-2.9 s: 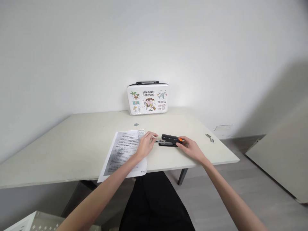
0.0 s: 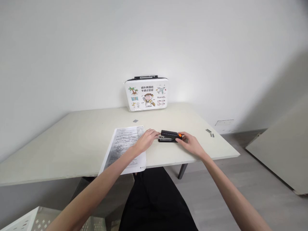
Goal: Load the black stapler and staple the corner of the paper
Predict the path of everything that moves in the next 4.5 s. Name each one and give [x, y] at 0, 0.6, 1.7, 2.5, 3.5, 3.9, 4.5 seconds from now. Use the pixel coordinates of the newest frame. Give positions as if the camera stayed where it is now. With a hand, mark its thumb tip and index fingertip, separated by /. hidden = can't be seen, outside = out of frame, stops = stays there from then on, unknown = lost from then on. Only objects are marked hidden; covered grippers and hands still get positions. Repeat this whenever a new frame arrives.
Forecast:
black stapler with orange button: [170, 137] [170, 136] [170, 141] [168, 140] [168, 142] [168, 143] [165, 143]
printed paper sheets: [124, 150] [124, 150] [124, 150] [126, 148] [140, 148] [141, 148] [145, 148]
left hand: [158, 136]/[161, 136] [158, 137]/[160, 136] [163, 147]/[161, 144] [143, 155]/[144, 147] [151, 166]/[159, 157] [155, 166]/[156, 149] [162, 151]/[158, 136]
right hand: [177, 139]/[177, 135] [177, 139]/[177, 135] [177, 140]/[174, 136] [176, 141]/[175, 138] [175, 144]/[174, 140] [174, 139]/[172, 136] [154, 132]/[153, 135]

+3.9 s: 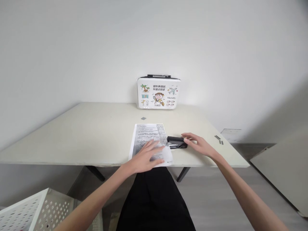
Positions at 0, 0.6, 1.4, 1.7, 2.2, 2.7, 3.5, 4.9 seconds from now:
printed paper sheets: [150, 144] [152, 145] hidden hidden [155, 144] [156, 144] [156, 144] [149, 146]
left hand: [163, 163]/[165, 147] [171, 150]/[166, 135] unknown
right hand: [184, 139]/[181, 136] [164, 130]/[162, 133] [163, 133]/[161, 133] [163, 133]/[161, 134] [165, 130]/[162, 132] [163, 132]/[161, 133] [163, 135]/[161, 136] [177, 143]/[174, 139]

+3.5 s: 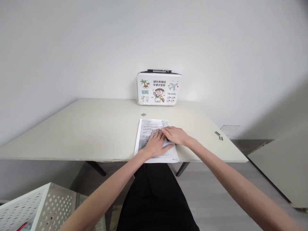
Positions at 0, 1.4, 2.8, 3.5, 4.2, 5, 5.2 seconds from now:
printed paper sheets: [156, 140] [149, 141] [127, 139] stops
left hand: [174, 145]/[169, 131] [145, 144]/[145, 133] [164, 142]/[164, 137] [172, 139]/[168, 140] [161, 139]/[158, 138] [152, 127]/[159, 126] [151, 127]/[156, 126]
right hand: [162, 130]/[160, 131] [176, 138]/[174, 134] [187, 132]/[180, 134] [187, 132]/[181, 134] [181, 140]/[181, 136] [186, 145]/[175, 143] [187, 142]/[179, 138]

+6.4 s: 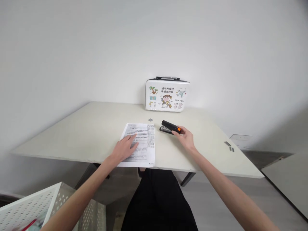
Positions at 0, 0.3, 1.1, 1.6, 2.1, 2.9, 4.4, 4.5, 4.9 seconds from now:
black stapler with orange button: [170, 128] [167, 124] [154, 121] stops
strip of staples: hidden hidden [148, 146] [179, 142] [201, 143] [227, 144] stops
left hand: [138, 143]/[137, 136] [136, 149]/[137, 143] [147, 133]/[156, 139] [162, 134]/[169, 140] [129, 133]/[128, 132] [131, 138]/[129, 132] [129, 139]/[130, 136] stops
right hand: [173, 131]/[176, 128] [169, 127]/[171, 124] [155, 144]/[153, 134] [178, 146]/[176, 140] [219, 141]/[220, 139] [199, 151]/[197, 145] [199, 153]/[198, 148] stops

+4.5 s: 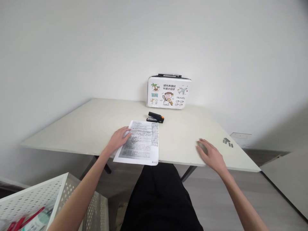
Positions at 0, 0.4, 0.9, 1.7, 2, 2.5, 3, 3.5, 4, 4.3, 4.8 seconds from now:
printed paper sheets: [140, 141] [139, 142] [140, 141] [140, 141] [142, 143] [144, 147] [182, 147] [201, 139] [205, 139] stops
left hand: [131, 133]/[132, 131] [131, 133]/[131, 131] [131, 133]/[132, 131] [132, 133]/[132, 131] [133, 136]/[132, 131] [135, 139]/[133, 129] [131, 133]/[130, 130] [130, 133]/[130, 130] [129, 133]/[130, 131] [130, 135]/[131, 131] [131, 140]/[132, 133]
right hand: [198, 147]/[197, 143] [198, 147]/[197, 143] [199, 147]/[198, 143] [199, 147]/[198, 143] [179, 146]/[178, 140] [151, 149]/[152, 139] [190, 148]/[186, 142] [210, 140]/[206, 138] [173, 149]/[169, 151] [163, 147]/[160, 148] [164, 145]/[161, 147]

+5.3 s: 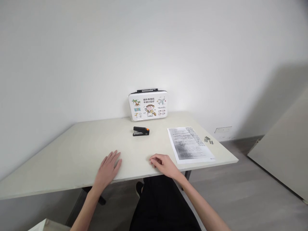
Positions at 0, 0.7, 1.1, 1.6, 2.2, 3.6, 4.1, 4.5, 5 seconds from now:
black stapler with orange button: [141, 132] [141, 132] [141, 132] [141, 132] [138, 134] [174, 146] stops
printed paper sheets: [188, 144] [186, 145] [171, 158] [130, 165] [128, 163] [128, 157] stops
right hand: [151, 160]/[150, 163] [194, 155]/[193, 147] [181, 170]/[178, 160] [135, 177]/[136, 168] [143, 139]/[141, 130] [182, 140]/[177, 141] stops

